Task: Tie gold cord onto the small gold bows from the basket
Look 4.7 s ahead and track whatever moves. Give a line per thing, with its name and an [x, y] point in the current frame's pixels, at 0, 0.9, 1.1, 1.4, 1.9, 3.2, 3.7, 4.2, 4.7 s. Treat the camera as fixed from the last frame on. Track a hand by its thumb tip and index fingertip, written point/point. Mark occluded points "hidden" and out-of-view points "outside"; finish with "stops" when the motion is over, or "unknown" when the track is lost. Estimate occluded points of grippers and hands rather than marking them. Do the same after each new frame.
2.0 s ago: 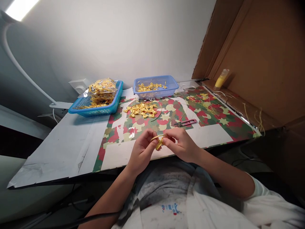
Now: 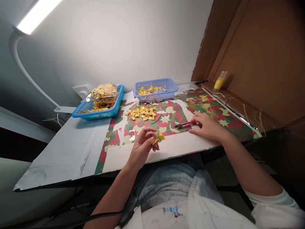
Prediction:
small gold bow with cord: [159, 137] [161, 138] [161, 135] [161, 138] [162, 140] [163, 141] [153, 118] [155, 111] [153, 111]
red thread snips: [186, 125] [223, 113] [219, 110] [182, 135] [181, 136] [179, 136] [189, 114] [175, 103] [169, 111]
left hand: [155, 137]/[155, 132] [162, 143]/[156, 133] [162, 139]/[162, 136] [164, 142]/[165, 133] [164, 146]/[161, 130] [165, 145]/[164, 133] [154, 123]/[151, 112] [156, 114]/[153, 107] [154, 114]/[152, 108]
right hand: [191, 127]/[193, 124] [224, 111]/[224, 117] [220, 112]/[215, 119] [184, 135]/[186, 139] [182, 138]/[184, 138] [178, 137]/[183, 138] [175, 118]/[186, 124] [158, 112]/[169, 112] [157, 115]/[168, 115]

